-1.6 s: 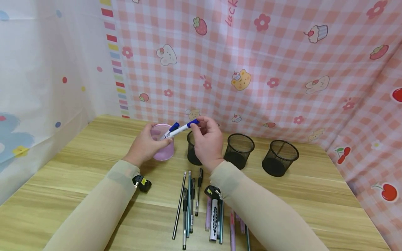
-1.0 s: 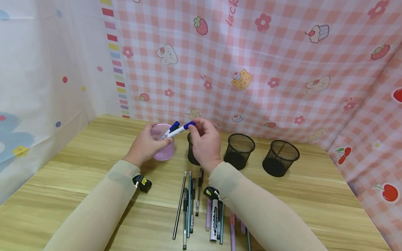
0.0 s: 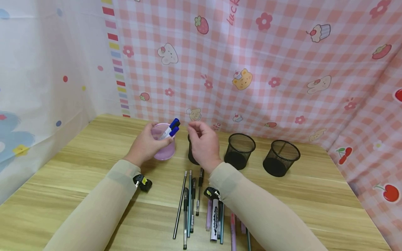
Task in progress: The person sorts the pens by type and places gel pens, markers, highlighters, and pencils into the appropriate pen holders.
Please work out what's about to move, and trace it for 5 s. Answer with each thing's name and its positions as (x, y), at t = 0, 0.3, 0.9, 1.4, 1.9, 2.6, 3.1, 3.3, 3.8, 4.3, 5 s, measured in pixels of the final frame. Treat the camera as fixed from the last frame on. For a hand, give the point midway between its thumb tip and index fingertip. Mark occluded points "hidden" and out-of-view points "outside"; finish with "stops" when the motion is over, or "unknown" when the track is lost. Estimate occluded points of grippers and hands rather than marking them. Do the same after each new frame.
right hand: (188, 126) (190, 126) (201, 132) (209, 165) (212, 188) (210, 189) (212, 188) (212, 188) stops

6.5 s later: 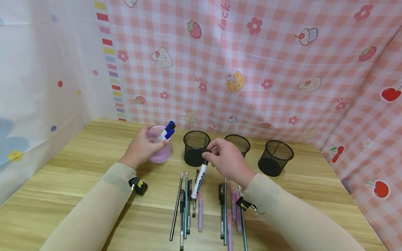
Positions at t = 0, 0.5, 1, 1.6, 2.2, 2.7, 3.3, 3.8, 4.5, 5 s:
white marker with black cap: (200, 178) (191, 139) (180, 128) (174, 133) (170, 135) (158, 142) stops
right hand: (204, 153) (204, 129) (195, 121) (185, 125) (181, 127) (180, 129) (183, 132) (200, 138) (230, 152) (237, 160)

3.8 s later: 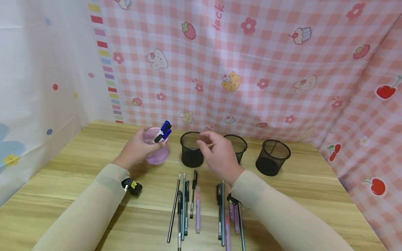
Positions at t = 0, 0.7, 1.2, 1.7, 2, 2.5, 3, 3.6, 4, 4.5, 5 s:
left hand: (160, 135) (156, 132) (164, 128) (191, 135) (199, 137) stops
right hand: (197, 138) (227, 153) (234, 160) (235, 168) (234, 173) (234, 176) (234, 178) (226, 176) (223, 177) (227, 182) (227, 183)

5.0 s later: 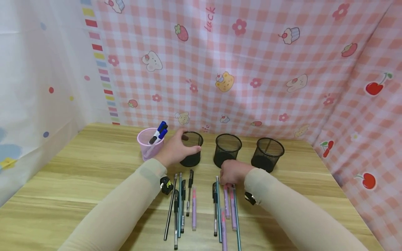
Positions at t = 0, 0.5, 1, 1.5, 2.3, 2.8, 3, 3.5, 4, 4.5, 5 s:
purple highlighter with pink cap: (226, 200) (226, 200) (227, 200) (226, 196) (222, 164) (220, 145) (218, 141) (212, 137) (207, 137) (205, 139) (203, 141)
right hand: (223, 181) (222, 181) (223, 181) (222, 178) (225, 147) (230, 133) (230, 129) (225, 127) (217, 127) (212, 130) (210, 132)

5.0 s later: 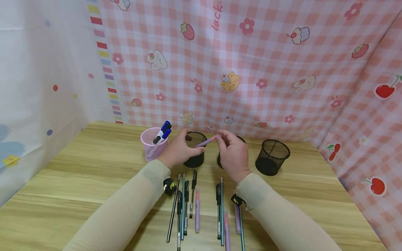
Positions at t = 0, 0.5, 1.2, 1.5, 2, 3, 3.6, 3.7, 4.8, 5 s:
purple highlighter with pink cap: (208, 142) (206, 143) (204, 143) (198, 146) stops
right hand: (214, 133) (212, 135) (210, 137) (210, 138) (212, 140) (228, 183) (227, 189) (226, 190) (226, 193) (226, 193)

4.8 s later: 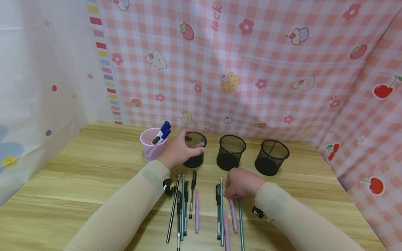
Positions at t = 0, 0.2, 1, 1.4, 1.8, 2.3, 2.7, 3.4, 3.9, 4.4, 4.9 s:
purple highlighter with pink cap: (233, 211) (233, 211) (233, 211) (233, 211) (233, 208) (231, 201) (229, 194) (222, 178) (218, 160) (215, 144) (211, 139)
right hand: (226, 193) (225, 193) (225, 193) (225, 192) (224, 189) (225, 179) (224, 173) (223, 157) (224, 144) (227, 132) (223, 129)

